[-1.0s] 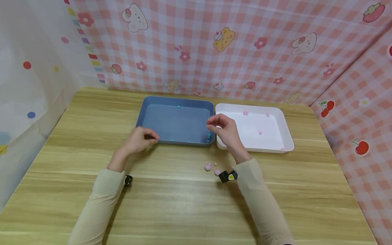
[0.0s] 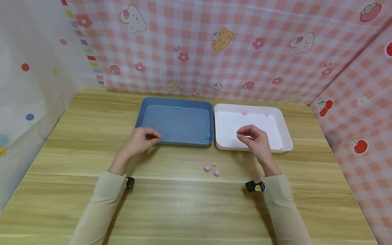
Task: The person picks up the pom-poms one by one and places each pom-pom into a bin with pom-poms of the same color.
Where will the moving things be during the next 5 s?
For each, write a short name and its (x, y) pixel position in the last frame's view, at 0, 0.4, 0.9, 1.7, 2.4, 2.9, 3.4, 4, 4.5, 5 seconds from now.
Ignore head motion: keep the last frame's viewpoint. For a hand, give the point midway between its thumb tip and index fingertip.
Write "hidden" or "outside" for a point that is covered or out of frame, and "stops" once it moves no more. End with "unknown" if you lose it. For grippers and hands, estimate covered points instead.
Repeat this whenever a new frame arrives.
large pink pom-pom: (207, 168) (207, 168) (207, 168) (207, 168) (208, 168) (207, 164) (211, 156) (220, 147) (233, 134) (243, 122)
left hand: (161, 138) (170, 138) (186, 144) (209, 159) (207, 165) (207, 163) (211, 155) (218, 146) (229, 133) (238, 122)
right hand: (235, 133) (243, 135) (248, 138) (248, 144) (249, 144) (249, 144) (250, 145) (254, 147) stops

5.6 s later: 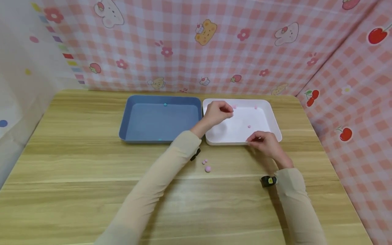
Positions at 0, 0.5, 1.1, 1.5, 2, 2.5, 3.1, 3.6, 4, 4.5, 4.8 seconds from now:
large pink pom-pom: (232, 113) (227, 141) stops
large pink pom-pom: (208, 169) (208, 169) (208, 169) (208, 169) (208, 169) hidden hidden (208, 172) (210, 171) (213, 158) (216, 152)
left hand: (230, 113) (229, 111) (224, 124) (220, 138) (216, 157) (211, 165) (209, 169) (207, 169) (208, 168) (213, 158) (215, 152)

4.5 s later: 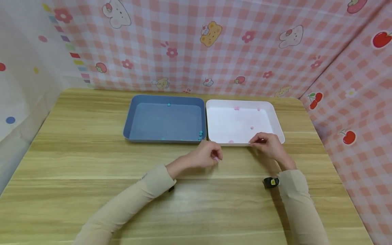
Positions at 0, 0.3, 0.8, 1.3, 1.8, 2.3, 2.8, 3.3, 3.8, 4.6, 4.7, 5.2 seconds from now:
large pink pom-pom: (216, 159) (219, 152) (225, 141) (231, 133) (233, 123) (233, 118) (233, 117) (226, 141) stops
left hand: (216, 158) (219, 153) (225, 142) (229, 132) (231, 122) (231, 117) (231, 116) (228, 117) (219, 126) (212, 150) (211, 153) (208, 157)

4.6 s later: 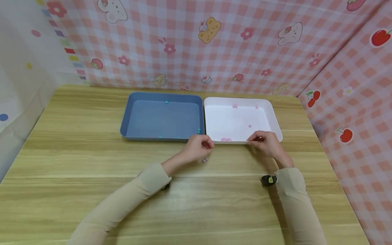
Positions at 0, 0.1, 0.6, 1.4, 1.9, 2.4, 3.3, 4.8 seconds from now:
small pink pom-pom: (204, 161) (204, 161) hidden hidden hidden (210, 150) (226, 115) (247, 134)
left hand: (210, 148) (209, 151) (206, 156) (205, 155) (203, 156) (207, 150) (225, 116) (222, 120)

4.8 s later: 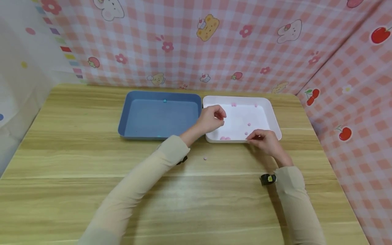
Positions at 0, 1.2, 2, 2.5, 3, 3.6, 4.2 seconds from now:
small pink pom-pom: (205, 159) (205, 159) hidden hidden (218, 148) (227, 125) (231, 112)
left hand: (221, 119) (212, 147) (206, 153) (205, 154) (214, 148) (225, 125) (227, 113)

